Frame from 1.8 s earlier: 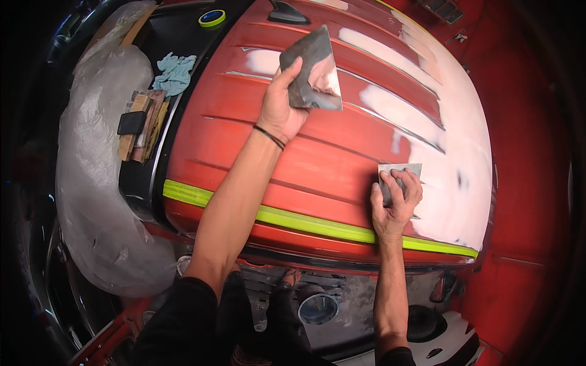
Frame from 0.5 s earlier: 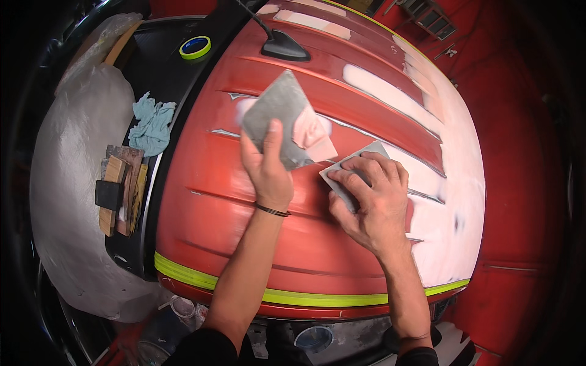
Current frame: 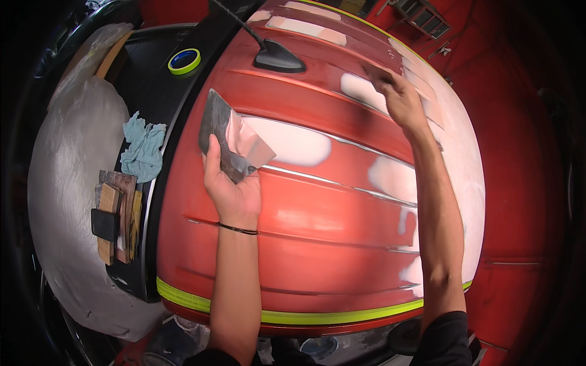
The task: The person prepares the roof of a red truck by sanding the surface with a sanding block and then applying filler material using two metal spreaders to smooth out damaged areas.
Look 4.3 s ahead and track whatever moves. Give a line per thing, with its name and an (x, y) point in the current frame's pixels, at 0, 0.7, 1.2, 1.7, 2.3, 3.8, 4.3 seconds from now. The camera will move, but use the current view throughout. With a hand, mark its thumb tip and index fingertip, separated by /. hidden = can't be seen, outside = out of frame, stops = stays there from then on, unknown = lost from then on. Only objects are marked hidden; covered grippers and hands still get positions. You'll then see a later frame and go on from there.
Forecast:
small metal spreader: (377, 77) (339, 88) (342, 77) (349, 72) (337, 86) (344, 74) (371, 69)
right hand: (378, 82)/(372, 69) (353, 92)/(339, 83) (353, 77)/(341, 68) (359, 75)/(348, 65) (352, 90)/(337, 81) (355, 79)/(343, 68) (377, 72)/(369, 63)

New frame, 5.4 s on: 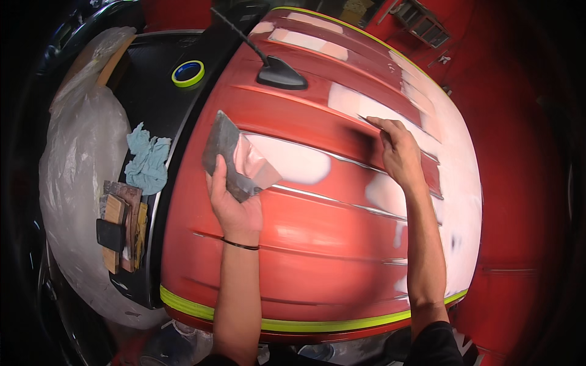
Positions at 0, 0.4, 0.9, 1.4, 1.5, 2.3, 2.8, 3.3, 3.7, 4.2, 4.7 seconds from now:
large metal spreader with pink filler: (236, 157) (241, 157) (228, 157) (229, 159) (233, 158) (392, 207) (343, 173) (346, 182) (347, 184) (352, 184) (354, 185)
small metal spreader: (370, 123) (456, 197) (413, 126) (403, 123) (404, 132) (434, 248) (437, 213) (413, 120) (405, 132) (411, 117) (406, 118)
left hand: (214, 159)/(221, 142) (222, 154)/(231, 138) (208, 155)/(218, 139) (210, 156)/(222, 139) (214, 155)/(228, 140) (390, 196)/(394, 181) (328, 170)/(330, 151) (336, 174)/(334, 163) (337, 179)/(334, 168) (342, 180)/(339, 168) (346, 179)/(343, 170)
right hand: (385, 133)/(372, 121) (455, 204)/(453, 195) (422, 132)/(412, 122) (413, 128)/(404, 119) (412, 140)/(403, 129) (432, 259)/(426, 252) (446, 224)/(436, 214) (419, 126)/(408, 115) (415, 134)/(406, 124) (415, 122)/(408, 114) (416, 123)/(410, 115)

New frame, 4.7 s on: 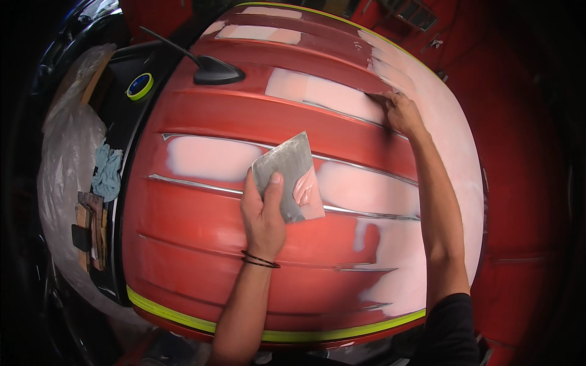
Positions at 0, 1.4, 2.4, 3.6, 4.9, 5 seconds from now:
small metal spreader: (377, 99) (401, 110) (405, 116) (422, 151) (409, 146) (407, 158)
left hand: (274, 173)/(278, 163) (268, 172)/(271, 159) (265, 174)/(271, 163) (259, 173)/(264, 160) (265, 172)/(268, 157) (265, 173)/(267, 158)
right hand: (389, 103)/(382, 95) (411, 114)/(400, 105) (414, 123)/(405, 113) (433, 161)/(424, 147) (421, 158)/(412, 141) (417, 171)/(410, 153)

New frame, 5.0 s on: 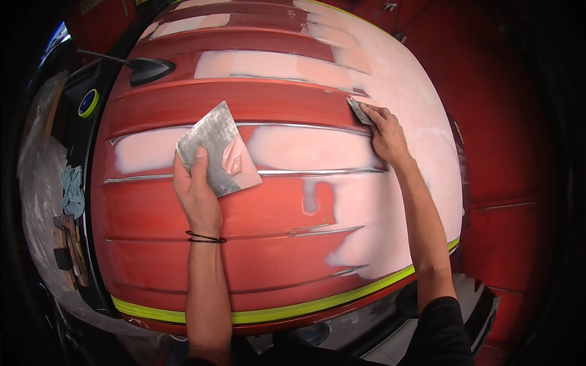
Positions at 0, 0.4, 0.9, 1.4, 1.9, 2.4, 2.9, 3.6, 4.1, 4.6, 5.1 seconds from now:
large metal spreader with pink filler: (219, 151) (219, 152) (220, 151) (216, 151) (217, 151) (217, 150) (273, 173) (248, 155) (248, 160) stops
small metal spreader: (360, 112) (367, 97) (366, 93) (367, 136) (360, 92) (364, 132) (375, 153) (380, 121) (360, 114) (361, 104) (363, 105)
left hand: (199, 150)/(201, 136) (199, 149)/(203, 135) (197, 148)/(204, 135) (197, 149)/(200, 135) (198, 147)/(200, 134) (197, 146)/(201, 131) (253, 157)/(262, 138) (228, 146)/(231, 130) (233, 150)/(234, 138) stops
right hand: (374, 123)/(362, 106) (384, 104)/(372, 95) (382, 102)/(369, 92) (386, 145)/(370, 131) (374, 100)/(362, 92) (382, 140)/(368, 129) (398, 163)/(372, 147) (399, 133)/(383, 120) (380, 120)/(364, 108) (381, 115)/(365, 101) (383, 112)/(367, 101)

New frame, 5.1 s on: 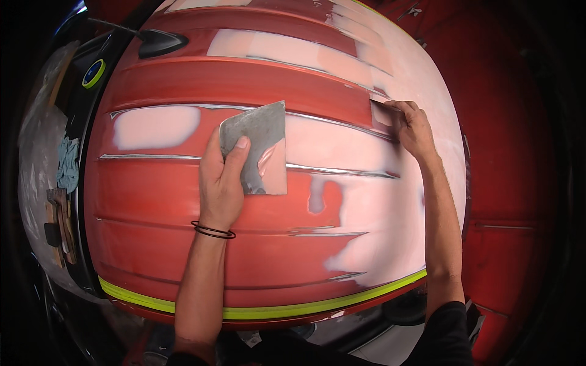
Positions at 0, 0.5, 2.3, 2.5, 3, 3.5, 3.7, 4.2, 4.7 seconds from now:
large metal spreader with pink filler: (256, 149) (256, 148) (256, 148) (256, 147) (258, 149) (255, 148) (255, 147) (254, 145) (331, 191)
small metal spreader: (384, 107) (382, 107) (384, 120) (385, 134) (409, 106) (392, 105) (392, 120) (399, 148) (387, 278)
left hand: (242, 136)/(245, 123) (242, 136)/(246, 121) (241, 135)/(247, 119) (242, 133)/(247, 119) (242, 136)/(247, 122) (239, 138)/(243, 123) (237, 137)/(243, 121) (237, 134)/(243, 118) (313, 176)/(323, 152)
right hand: (403, 118)/(388, 104) (401, 117)/(386, 103) (399, 133)/(386, 116) (399, 146)/(388, 130) (421, 113)/(412, 105) (406, 111)/(396, 103) (407, 127)/(396, 117) (414, 154)/(404, 144) (374, 287)/(382, 294)

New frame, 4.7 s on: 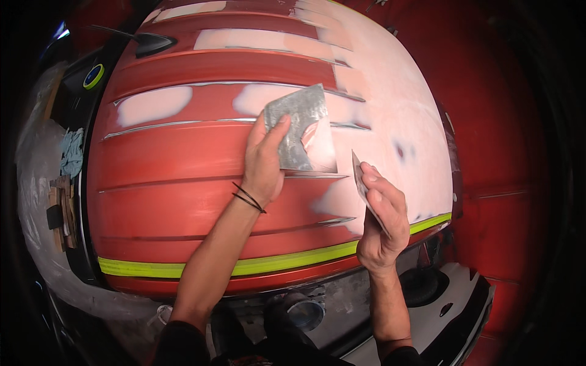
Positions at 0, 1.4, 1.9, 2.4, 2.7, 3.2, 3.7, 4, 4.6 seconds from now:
large metal spreader with pink filler: (301, 130) (154, 334) (185, 346) (112, 175) (117, 176) stops
small metal spreader: (364, 188) outside (249, 359) (304, 156) (221, 91) (201, 110) (202, 110) (207, 90) (199, 120)
left hand: (284, 116)/(291, 102) (123, 333)/(131, 301) (168, 358)/(156, 320) (92, 183)/(105, 174) (101, 184)/(112, 176) stops
right hand: (358, 207)/(361, 196) outside (270, 360)/outside (301, 168)/(296, 149) (233, 93)/(218, 83) (222, 116)/(206, 104) (222, 111)/(208, 102) (228, 95)/(215, 84) (219, 127)/(204, 114)

